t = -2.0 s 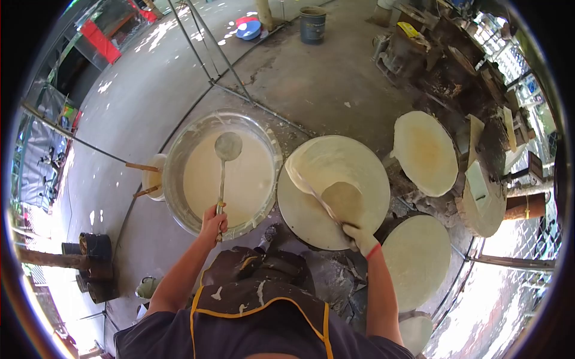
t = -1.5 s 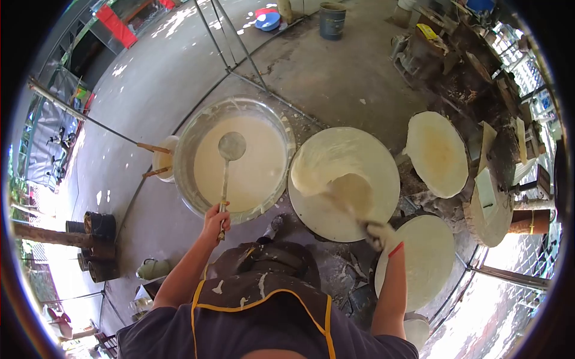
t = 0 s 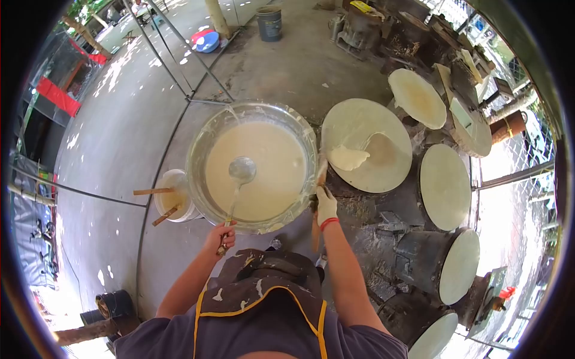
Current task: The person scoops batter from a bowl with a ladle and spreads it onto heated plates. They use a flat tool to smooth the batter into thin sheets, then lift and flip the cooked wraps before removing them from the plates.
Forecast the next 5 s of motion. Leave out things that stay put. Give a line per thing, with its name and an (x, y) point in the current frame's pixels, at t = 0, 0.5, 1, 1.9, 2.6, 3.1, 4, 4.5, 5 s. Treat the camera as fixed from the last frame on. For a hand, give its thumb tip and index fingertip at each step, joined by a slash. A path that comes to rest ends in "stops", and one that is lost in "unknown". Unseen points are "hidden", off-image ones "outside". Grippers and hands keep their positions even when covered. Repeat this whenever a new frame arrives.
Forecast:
long-handled metal ladle: (237, 193) (226, 188) (257, 197) (341, 205) (332, 193) (359, 204) (367, 175) (372, 199) (421, 328)
long flat wooden spreader: (319, 199) (342, 202) (345, 218) (405, 196) (402, 196) (402, 175) (378, 202) (380, 209) outside
left hand: (230, 228)/(234, 222) (218, 226)/(225, 221) (249, 234)/(253, 228) (337, 242)/(337, 236) (325, 228)/(325, 223) (356, 237)/(354, 234) (371, 202)/(367, 204) (365, 224)/(359, 229) (387, 342)/(391, 336)
right hand: (321, 190)/(317, 189) (334, 202)/(331, 203) (348, 226)/(347, 226) (404, 207)/(405, 208) (398, 197)/(398, 193) (405, 180)/(403, 175) (381, 213)/(377, 213) (380, 229)/(381, 221) outside

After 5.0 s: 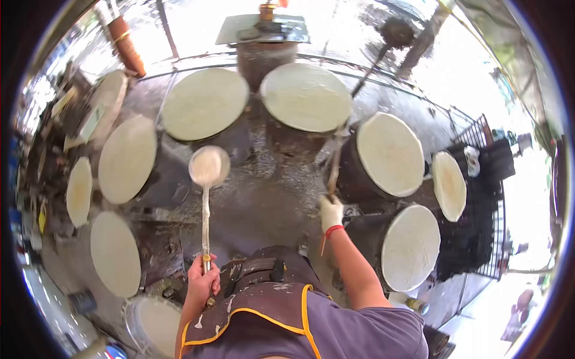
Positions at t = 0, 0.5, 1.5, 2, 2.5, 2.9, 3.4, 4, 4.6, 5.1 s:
long-handled metal ladle: (206, 208) (349, 181) (372, 200) (361, 198) (350, 195) (356, 182) (361, 181) (326, 199) (184, 351) (181, 350)
long flat wooden spreader: (333, 180) (414, 187) (407, 297) (421, 286) (491, 247) (508, 183) (444, 190) (360, 179) (169, 322) (179, 339)
thin round cooked wrap: (390, 154) (399, 153) (416, 251) (416, 250) (462, 225) (480, 198) (452, 185) stops
left hand: (216, 269)/(215, 259) (344, 210)/(343, 208) (358, 212)/(358, 213) unknown
right hand: (322, 196)/(321, 196) (412, 179)/(410, 186) (415, 291)/(410, 294) (418, 280)/(416, 280) (481, 245)/(480, 245) (505, 186)/(504, 187) (447, 196)/(447, 195) (370, 207)/(369, 192) (174, 318)/(170, 314) (178, 338)/(181, 336)

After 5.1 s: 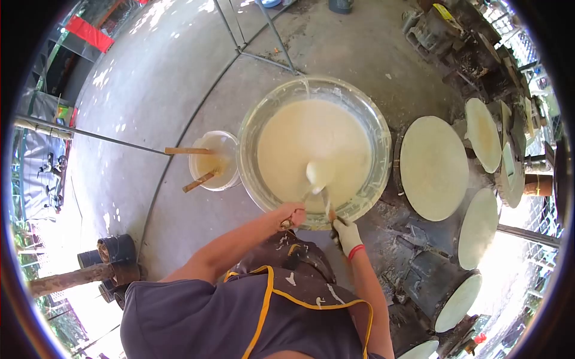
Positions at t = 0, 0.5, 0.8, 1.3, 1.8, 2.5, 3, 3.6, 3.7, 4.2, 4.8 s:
long-handled metal ladle: (308, 191) (447, 46) (378, 208) outside outside outside outside outside outside outside outside
long flat wooden spreader: (330, 212) (475, 204) (409, 249) outside outside outside outside outside outside outside outside
left hand: (306, 205)/(296, 209) (404, 125)/(388, 146) (347, 234)/(335, 233) outside outside outside outside outside outside outside outside
right hand: (336, 218)/(332, 216) (476, 230)/(456, 186) (402, 272)/(404, 254) outside outside outside outside outside outside outside outside

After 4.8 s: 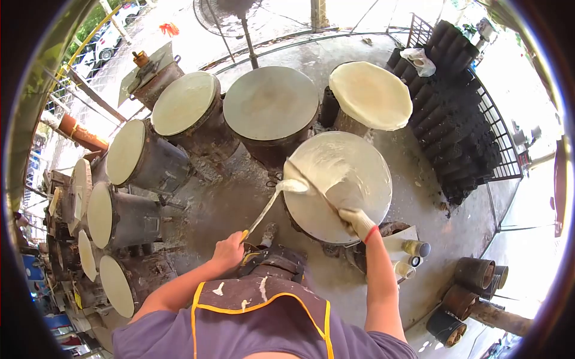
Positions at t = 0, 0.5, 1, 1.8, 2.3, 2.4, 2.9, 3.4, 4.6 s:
long-handled metal ladle: (270, 205) (272, 221) (244, 195) (173, 184) (208, 226) (219, 235) (245, 246) (250, 235) (288, 222)
long flat wooden spreader: (327, 201) (357, 213) (291, 238) (268, 227) (321, 256) (322, 261) (322, 264) (346, 257) (345, 252)
left hand: (243, 245)/(241, 234) (245, 257)/(244, 245) (213, 235)/(217, 224) (163, 221)/(168, 215) (199, 263)/(204, 257) (207, 272)/(214, 266) (230, 282)/(237, 278) (228, 268)/(233, 264) (278, 253)/(273, 253)
right hand: (344, 212)/(338, 211) (361, 220)/(357, 220) (288, 244)/(286, 240) (263, 229)/(266, 228) (317, 262)/(317, 261) (316, 269)/(319, 267) (321, 281)/(324, 276) (342, 261)/(349, 254) (345, 264)/(343, 257)

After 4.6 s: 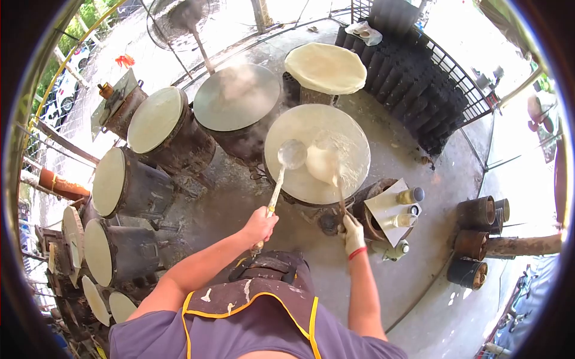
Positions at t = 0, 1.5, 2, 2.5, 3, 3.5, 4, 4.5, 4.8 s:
long-handled metal ladle: (279, 183) (240, 82) (222, 70) (207, 70) (194, 78) (177, 78) (146, 104) (144, 118) (143, 124)
long flat wooden spreader: (342, 205) (251, 112) (245, 106) (238, 91) (238, 88) (221, 87) (247, 94) (248, 78) (247, 89)
left hand: (278, 216)/(274, 219) (228, 101)/(227, 99) (205, 87)/(206, 83) (186, 88)/(194, 77) (169, 99)/(177, 90) (165, 103)/(165, 96) (151, 122)/(152, 120) (151, 135)/(152, 133) (149, 144)/(150, 141)
right hand: (346, 216)/(342, 211) (246, 118)/(255, 115) (239, 108)/(247, 109) (235, 93)/(241, 94) (236, 93)/(240, 93) (229, 90)/(231, 93) (249, 92)/(249, 97) (247, 83)/(248, 87) (246, 91)/(246, 96)

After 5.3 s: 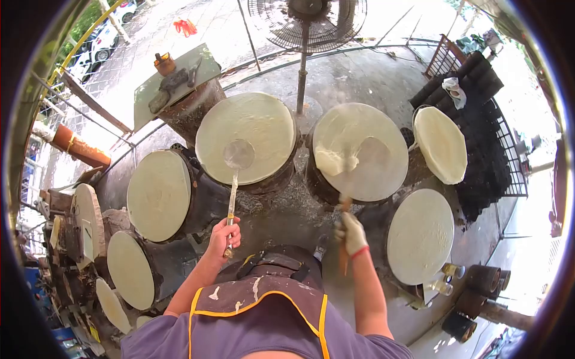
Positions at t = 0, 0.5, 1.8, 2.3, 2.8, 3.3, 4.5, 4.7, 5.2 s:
long-handled metal ladle: (234, 188) (198, 197) (310, 226) (307, 210) (308, 204) (323, 216) (281, 231) (209, 246) (120, 253)
long flat wooden spreader: (345, 208) (304, 198) (370, 219) (399, 178) (391, 201) (391, 182) (381, 212) (333, 193) (175, 160)
left hand: (235, 227)/(237, 221) (195, 232)/(201, 227) (311, 269)/(311, 259) (303, 255)/(306, 246) (304, 246)/(305, 239) (320, 243)/(320, 241) (287, 251)/(286, 253) (224, 267)/(225, 264) (132, 266)/(133, 263)
right hand: (346, 214)/(341, 212) (300, 198)/(303, 199) (372, 237)/(371, 233) (396, 182)/(402, 177) (388, 201)/(388, 197) (391, 186)/(388, 182) (382, 209)/(381, 206) (324, 201)/(323, 200) (168, 164)/(178, 163)

